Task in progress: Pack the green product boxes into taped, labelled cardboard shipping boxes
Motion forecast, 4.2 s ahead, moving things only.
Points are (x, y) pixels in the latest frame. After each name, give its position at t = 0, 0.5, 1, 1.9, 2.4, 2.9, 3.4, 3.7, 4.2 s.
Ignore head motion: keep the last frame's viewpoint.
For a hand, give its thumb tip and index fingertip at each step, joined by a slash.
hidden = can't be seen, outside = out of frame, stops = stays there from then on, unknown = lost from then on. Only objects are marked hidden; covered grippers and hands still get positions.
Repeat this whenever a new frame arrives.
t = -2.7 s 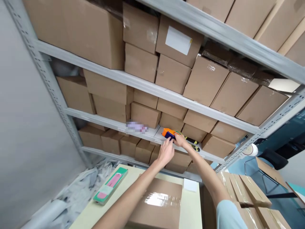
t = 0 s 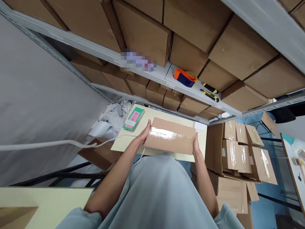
cardboard shipping box: (171, 136) (170, 129) (167, 133) (170, 130) (169, 130) (171, 129) (174, 134) (171, 152) outside
right hand: (198, 132)/(185, 132) (195, 136)/(189, 131) (190, 134)/(185, 133) (194, 140)/(191, 138) (197, 139)/(196, 140) (196, 139)/(196, 138) (197, 144)/(195, 147) (198, 164)/(196, 165) outside

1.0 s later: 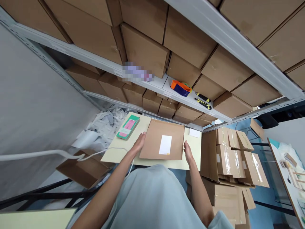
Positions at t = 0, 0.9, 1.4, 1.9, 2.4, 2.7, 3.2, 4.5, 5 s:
cardboard shipping box: (163, 141) (166, 137) (166, 138) (167, 137) (171, 142) (168, 160) outside outside outside
right hand: (186, 141)/(181, 141) (190, 146)/(187, 144) (193, 145)/(192, 147) (192, 145)/(192, 145) (193, 151)/(192, 153) (195, 169)/(193, 172) outside unknown

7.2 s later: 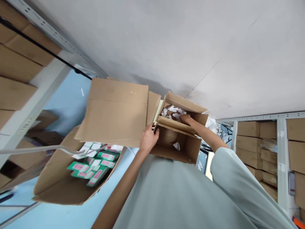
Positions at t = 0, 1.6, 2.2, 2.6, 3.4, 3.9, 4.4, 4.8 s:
cardboard shipping box: (175, 144) (176, 142) (177, 140) (177, 142) (195, 172) (228, 225) (238, 215) (237, 209)
crumpled white paper wad: (177, 146) (177, 146) (177, 146) (177, 146) (193, 182) (210, 227) (220, 212) (215, 207)
crumpled clear plastic wrap: hidden (171, 133) (171, 133) (171, 133) (190, 164) (218, 208) (230, 199) (226, 193)
crumpled white paper wad: hidden hidden (189, 119) (158, 139) (183, 171) (219, 208) (230, 192) (226, 186)
left hand: (157, 129)/(156, 123) (156, 127)/(155, 122) (156, 128)/(156, 123) (156, 128)/(154, 124) (177, 167)/(174, 159) (231, 213)/(228, 208) (242, 197)/(241, 195) (241, 179)/(240, 167)

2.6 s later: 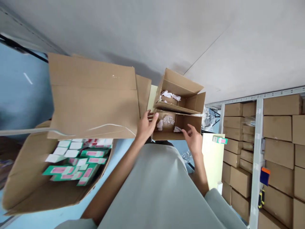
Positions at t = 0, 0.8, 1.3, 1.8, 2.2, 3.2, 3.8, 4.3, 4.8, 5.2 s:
cardboard shipping box: (177, 127) (196, 150) (221, 183) (227, 175) (225, 171) stops
green and pink product box: (220, 140) (220, 140) (220, 140) (220, 140) (220, 140) (242, 153) (227, 174) (225, 169) (239, 175) (234, 173)
crumpled white paper wad: (178, 130) (193, 159) (207, 188) (213, 177) (209, 174) stops
crumpled clear plastic wrap: (168, 120) (190, 145) (212, 174) (220, 166) (217, 163) (217, 163) hidden hidden hidden hidden
crumpled white paper wad: (160, 125) (186, 151) (214, 173) (220, 161) (217, 158) stops
left hand: (156, 114)/(152, 110) (182, 147)/(178, 141) (224, 174)/(222, 171) (230, 162)/(230, 160) (228, 150)/(227, 141) (243, 159)/(244, 151) (228, 167)/(229, 170) (223, 167)/(223, 164) (240, 170)/(237, 167) (234, 163)/(233, 159)
right hand: (183, 129)/(187, 125) (220, 175)/(215, 178) (233, 218)/(224, 215) (239, 203)/(229, 200) (242, 204)/(234, 204) (264, 200)/(258, 197) (226, 185)/(229, 182) (227, 173)/(227, 173) (241, 201)/(236, 200) (230, 196)/(226, 193)

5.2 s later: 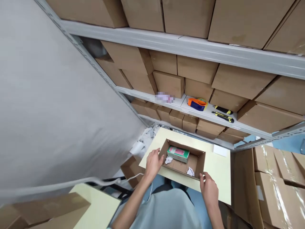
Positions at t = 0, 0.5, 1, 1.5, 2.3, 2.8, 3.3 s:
cardboard shipping box: (183, 161) (174, 172) outside outside outside outside outside
green and pink product box: (178, 153) (167, 170) outside outside outside stops
crumpled white paper wad: (190, 172) (186, 180) (129, 215) outside outside stops
crumpled white paper wad: (168, 160) (159, 176) outside outside outside hidden hidden
left hand: (161, 155)/(160, 149) (143, 172)/(146, 165) outside outside outside outside outside
right hand: (201, 175)/(200, 176) (198, 187)/(198, 194) outside outside outside outside outside

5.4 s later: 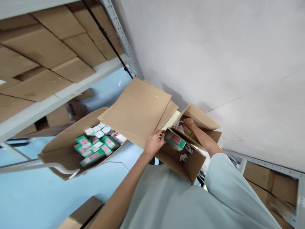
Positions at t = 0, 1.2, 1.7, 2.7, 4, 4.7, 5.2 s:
cardboard shipping box: (181, 156) (178, 155) (193, 211) outside outside outside outside
green and pink product box: (175, 141) (173, 141) (189, 186) outside outside stops
crumpled white paper wad: (183, 157) (183, 160) (186, 212) outside outside outside hidden
crumpled white paper wad: hidden (164, 142) (171, 165) (200, 211) (191, 206) stops
crumpled paper filler: (189, 149) (187, 156) (196, 219) outside outside outside hidden
left hand: (163, 134)/(165, 131) (155, 147)/(157, 145) (180, 185)/(180, 178) outside outside outside outside
right hand: (181, 125)/(182, 121) (195, 176)/(192, 178) outside outside outside outside outside

